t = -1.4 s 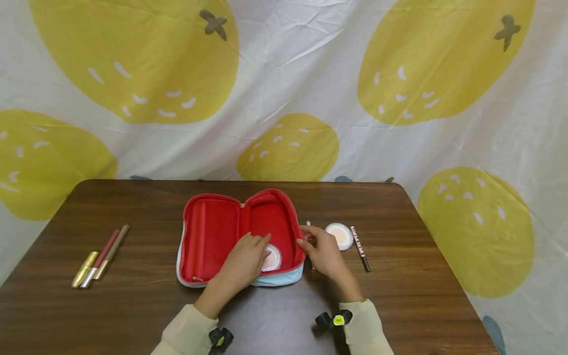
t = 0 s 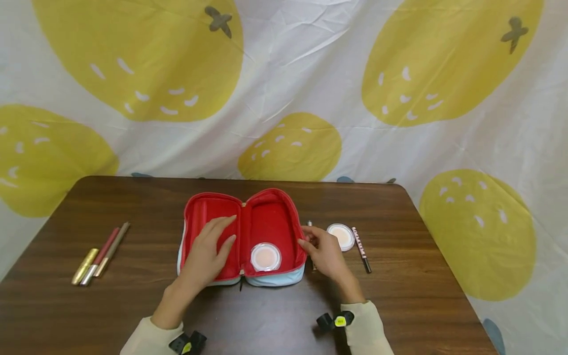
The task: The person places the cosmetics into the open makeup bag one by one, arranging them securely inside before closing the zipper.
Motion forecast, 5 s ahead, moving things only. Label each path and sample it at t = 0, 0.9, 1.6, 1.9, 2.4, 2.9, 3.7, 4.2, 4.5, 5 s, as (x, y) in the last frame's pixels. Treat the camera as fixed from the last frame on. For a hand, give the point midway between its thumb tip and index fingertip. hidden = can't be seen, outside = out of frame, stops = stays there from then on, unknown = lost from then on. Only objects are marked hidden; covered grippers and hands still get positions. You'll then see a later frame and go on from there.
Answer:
brown cosmetic pencil: (113, 249) (113, 249) (113, 249) (113, 249) (109, 228) (110, 234) (131, 237) (131, 233) (132, 229) (158, 211)
left hand: (243, 226) (176, 218) (139, 225) (131, 227) (128, 232) (130, 234) (151, 240) (151, 239) (152, 236) (181, 223)

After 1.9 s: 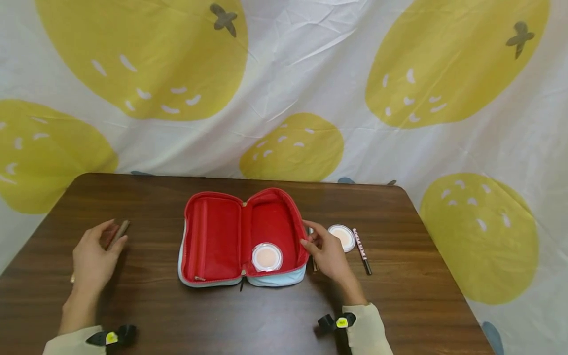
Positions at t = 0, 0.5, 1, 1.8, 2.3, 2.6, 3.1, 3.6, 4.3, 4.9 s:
brown cosmetic pencil: (119, 234) (118, 234) (118, 238) (140, 241) (141, 238) (143, 235) (173, 220) (226, 220) (266, 231) (274, 233)
left hand: (132, 226) (128, 231) (130, 233) (152, 238) (151, 237) (152, 235) (182, 222) (230, 222) (270, 227) (277, 228)

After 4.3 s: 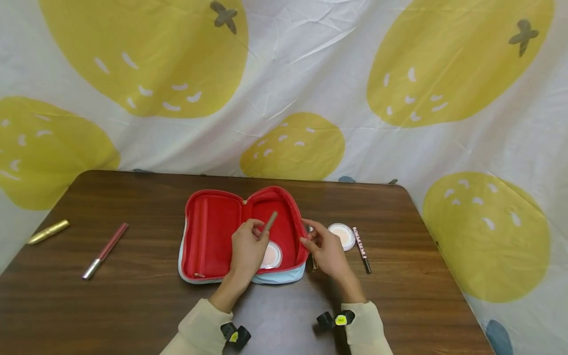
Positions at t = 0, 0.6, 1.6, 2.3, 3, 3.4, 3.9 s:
brown cosmetic pencil: (265, 229) (273, 231) (283, 234) (282, 241) (290, 243) stops
left hand: (270, 225) (277, 226) (288, 227) (286, 232) (290, 237) (281, 234) unknown

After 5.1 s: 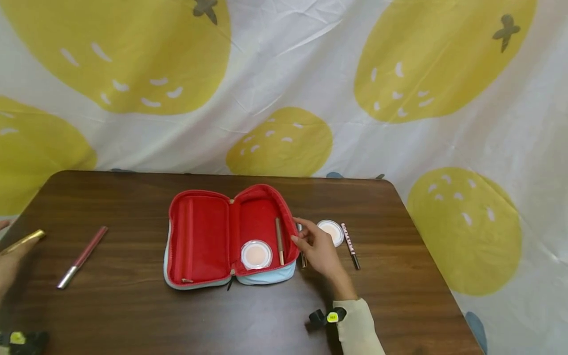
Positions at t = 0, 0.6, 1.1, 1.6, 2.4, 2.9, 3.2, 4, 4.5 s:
gold cosmetic tube: (22, 243) (23, 244) (26, 245) (26, 246) (23, 246) (45, 236) (64, 228) (138, 220) (189, 213)
left hand: (42, 222) (47, 233) (45, 238) stops

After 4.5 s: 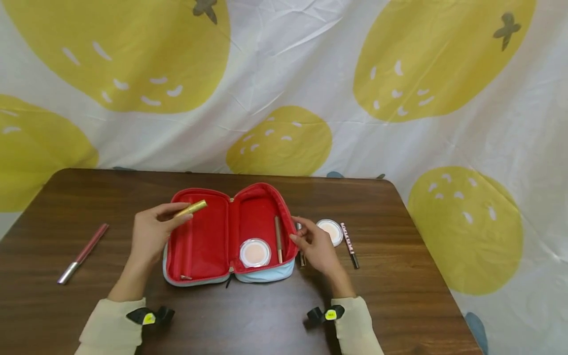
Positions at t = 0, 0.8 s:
gold cosmetic tube: (188, 210) (244, 203)
left hand: (199, 206) (249, 200)

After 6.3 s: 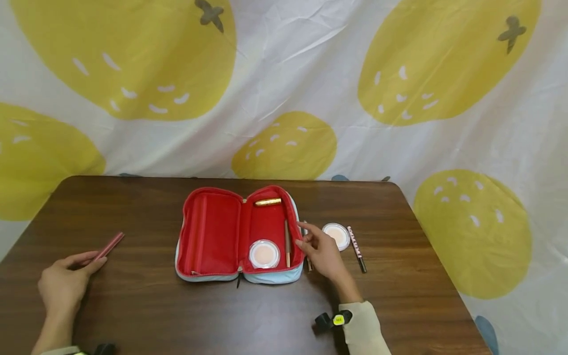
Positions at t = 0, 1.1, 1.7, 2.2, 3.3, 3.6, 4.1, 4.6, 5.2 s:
pink lip gloss with silver cap: (100, 255) (100, 252) (135, 237) (177, 230) (226, 226) (236, 226) (255, 227) (273, 228) (279, 232)
left hand: (114, 251) (113, 245) (145, 227) (184, 221) (231, 217) (240, 217) (259, 219) (276, 221) (283, 226)

